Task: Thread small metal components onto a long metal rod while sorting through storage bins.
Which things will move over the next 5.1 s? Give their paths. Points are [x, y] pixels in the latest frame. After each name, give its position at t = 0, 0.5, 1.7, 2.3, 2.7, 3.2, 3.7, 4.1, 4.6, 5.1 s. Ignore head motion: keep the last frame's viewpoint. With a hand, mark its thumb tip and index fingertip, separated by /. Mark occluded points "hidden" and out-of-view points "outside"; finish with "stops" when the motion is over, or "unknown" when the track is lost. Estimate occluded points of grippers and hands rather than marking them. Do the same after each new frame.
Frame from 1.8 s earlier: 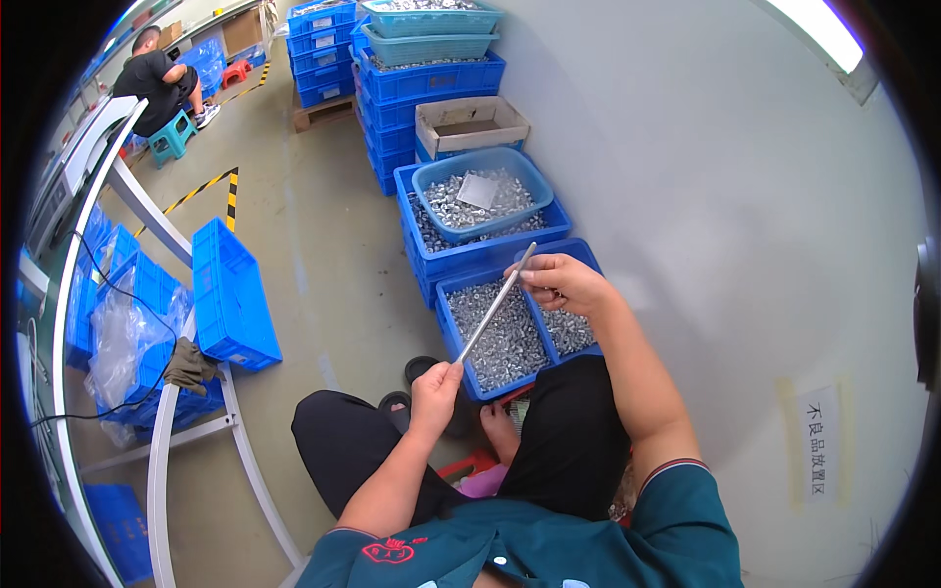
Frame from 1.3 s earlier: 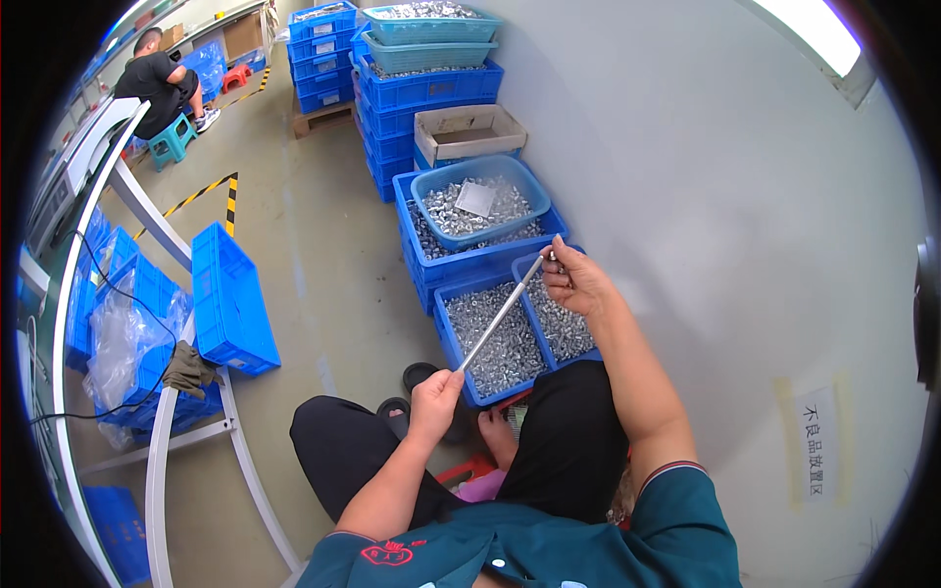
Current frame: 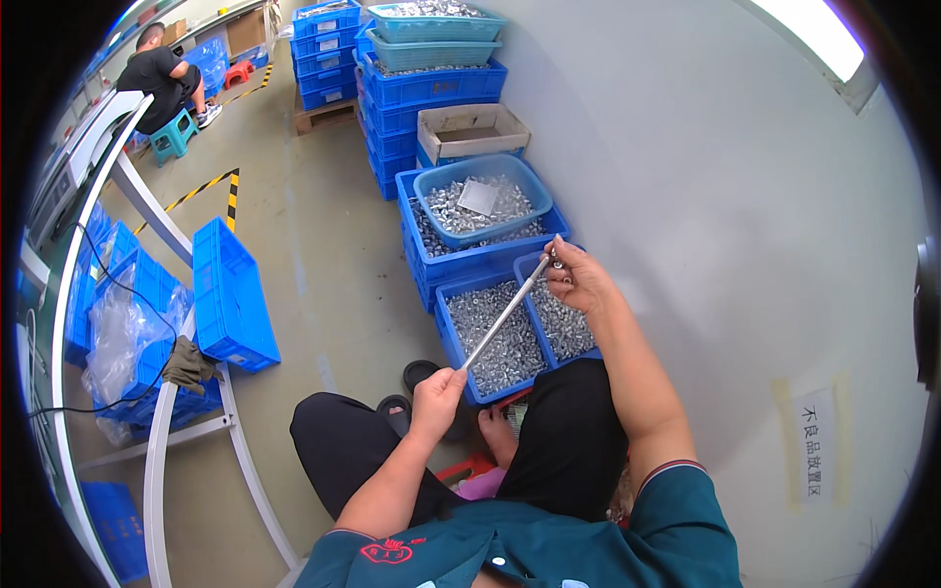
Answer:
long metal rod: [504, 315] [499, 315] [503, 316] [491, 310] [486, 309] [497, 315] [503, 318] [501, 314] [498, 316] [494, 318]
handful of small metal sleeves: [560, 270] [563, 279] [559, 275] [549, 296] [546, 278] [548, 272] [552, 263] [549, 266] hidden hidden
right hand: [556, 239]/[549, 251] [540, 252]/[538, 259] [547, 247]/[542, 262] [532, 268]/[522, 279] [543, 274]/[534, 260] [545, 252]/[539, 253] [554, 243]/[545, 252] [548, 249]/[540, 256] [539, 255]/[541, 263] [529, 259]/[534, 268]

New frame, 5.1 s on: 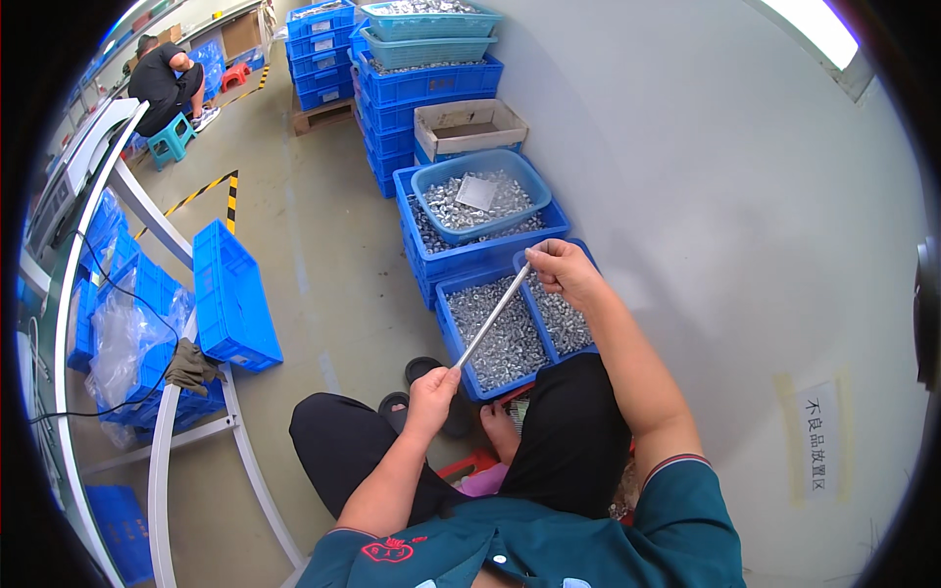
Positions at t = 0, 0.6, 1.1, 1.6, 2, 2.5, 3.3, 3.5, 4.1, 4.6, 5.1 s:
long metal rod: [494, 313] [494, 309] [499, 312] [495, 310] [492, 310] [495, 310] [500, 312] [498, 308] [509, 316] [529, 302] [476, 321]
left hand: [456, 370]/[455, 389] [456, 368]/[456, 389] [459, 370]/[458, 390] [459, 371]/[458, 389] [457, 369]/[459, 388] [457, 370]/[458, 390] [460, 374]/[459, 389] [456, 371]/[456, 389] [480, 365]/[473, 369] [501, 344]/[494, 322] [446, 372]/[446, 376]
right hand: [527, 253]/[533, 262] [547, 245]/[539, 251] [542, 240]/[535, 252] [532, 237]/[528, 253] [523, 251]/[515, 259] [554, 244]/[547, 239] [547, 247]/[538, 251] [544, 244]/[530, 255] [535, 333]/[531, 319] [520, 328]/[513, 319] [556, 282]/[558, 269]

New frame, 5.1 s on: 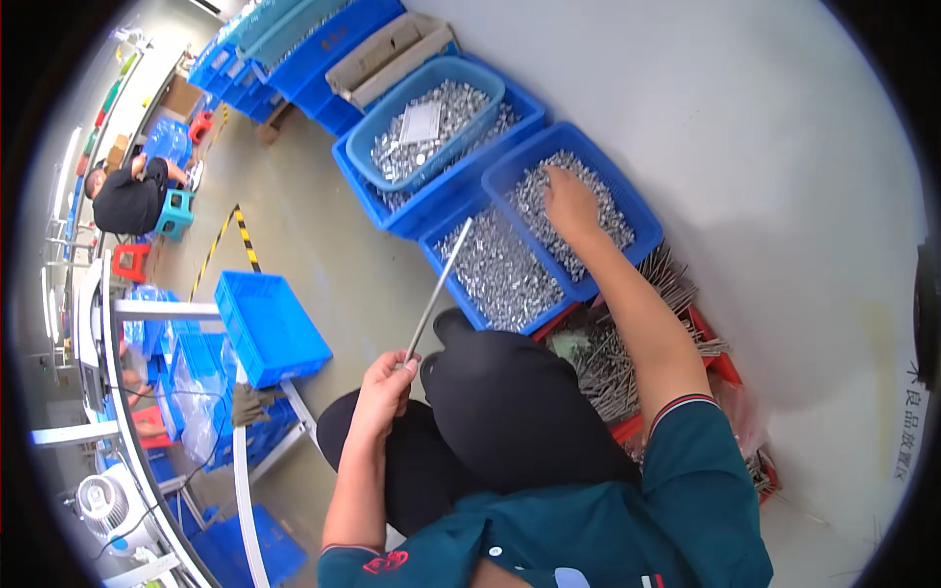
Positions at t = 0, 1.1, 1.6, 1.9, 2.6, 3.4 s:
long metal rod: [438, 290] [447, 316] [449, 313] [441, 315] [436, 312] [426, 305]
handful of small metal sleeves: hidden [503, 268] [498, 274] [492, 269] [491, 265] [486, 217]
left hand: [415, 362]/[420, 363] [438, 378]/[443, 375] [436, 377]/[443, 375] [432, 377]/[438, 376] stops
right hand: [548, 192]/[545, 174] [492, 266]/[497, 264] [495, 251]/[481, 256] [490, 252]/[476, 256] [474, 243]/[469, 252] [460, 192]/[461, 210]

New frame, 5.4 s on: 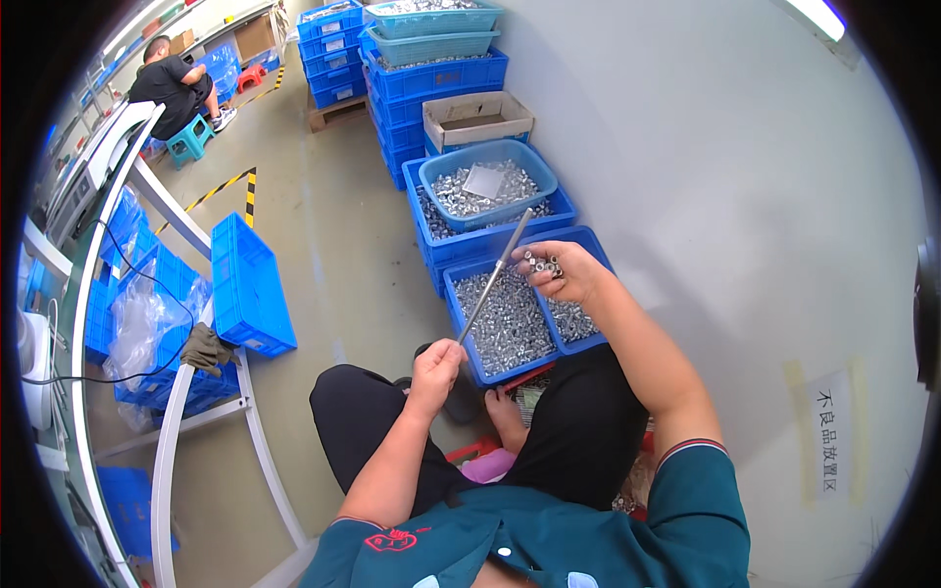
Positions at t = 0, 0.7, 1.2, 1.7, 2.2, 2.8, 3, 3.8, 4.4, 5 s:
long metal rod: [494, 278] [491, 292] [486, 300] [479, 269] [471, 284] [485, 297] [484, 297] [487, 296] [478, 293] [495, 301]
handful of small metal sleeves: [544, 266] [557, 250] [542, 259] [519, 295] [544, 257] [549, 255] [548, 256] [545, 256] [552, 255] [559, 253]
left hand: [457, 345]/[462, 359] [449, 360]/[452, 372] [448, 358]/[451, 368] [450, 336]/[455, 349] [438, 352]/[442, 367] [444, 360]/[446, 369] [444, 358]/[447, 367] [447, 357]/[451, 370] stops
right hand: [532, 242]/[521, 257] [551, 229]/[539, 231] [519, 250]/[519, 252] [493, 279]/[494, 295] [530, 238]/[519, 244] [531, 232]/[520, 243] [528, 230]/[519, 240] [523, 238]/[518, 241] [482, 324]/[479, 326] [552, 225]/[546, 239]

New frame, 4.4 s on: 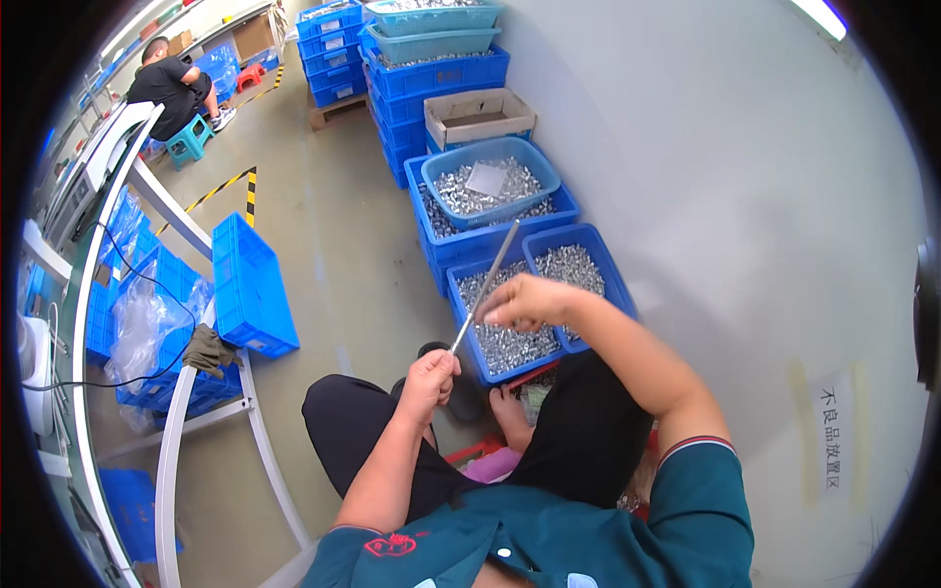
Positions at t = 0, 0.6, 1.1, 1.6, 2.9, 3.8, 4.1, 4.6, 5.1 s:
long metal rod: [484, 290] [501, 297] [502, 299] [493, 295] [489, 286] [494, 295] [493, 291] stops
right hand: [489, 320]/[485, 322] [558, 220]/[552, 235] [555, 218]/[547, 237] [535, 222]/[527, 240] [532, 252]/[523, 249] [535, 226]/[528, 222] [535, 223]/[527, 220] [531, 221]/[522, 235] [502, 264]/[499, 271]

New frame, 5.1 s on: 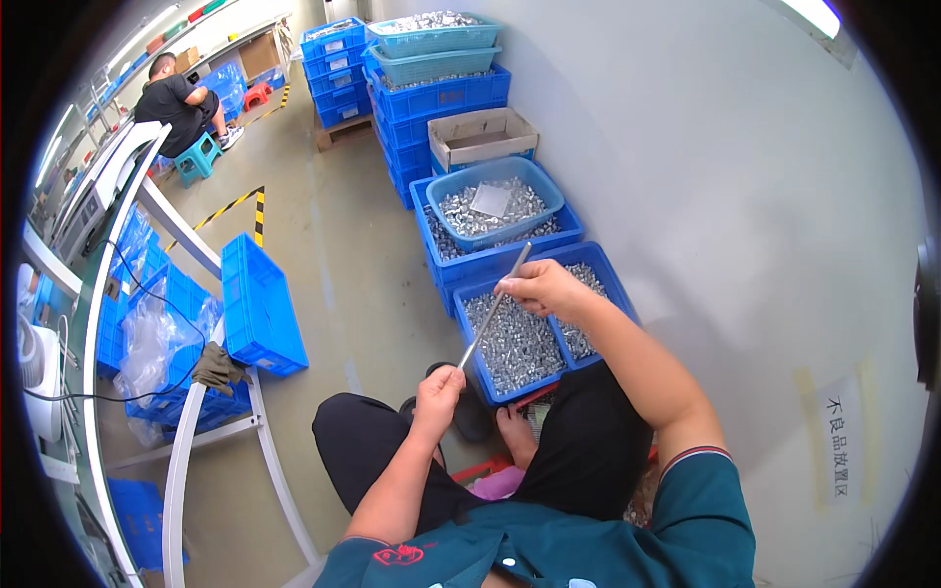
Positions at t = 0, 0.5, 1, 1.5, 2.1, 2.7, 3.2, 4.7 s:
handful of small metal sleeves: [545, 280] [544, 289] [553, 266] [556, 278] [542, 309] [556, 266] [560, 278] [545, 271]
right hand: [505, 287]/[502, 294] [525, 281]/[515, 279] [545, 236]/[532, 255] [539, 246]/[525, 265] [519, 296]/[515, 304] [545, 239]/[538, 255] [535, 250]/[533, 270] [526, 249]/[532, 259]

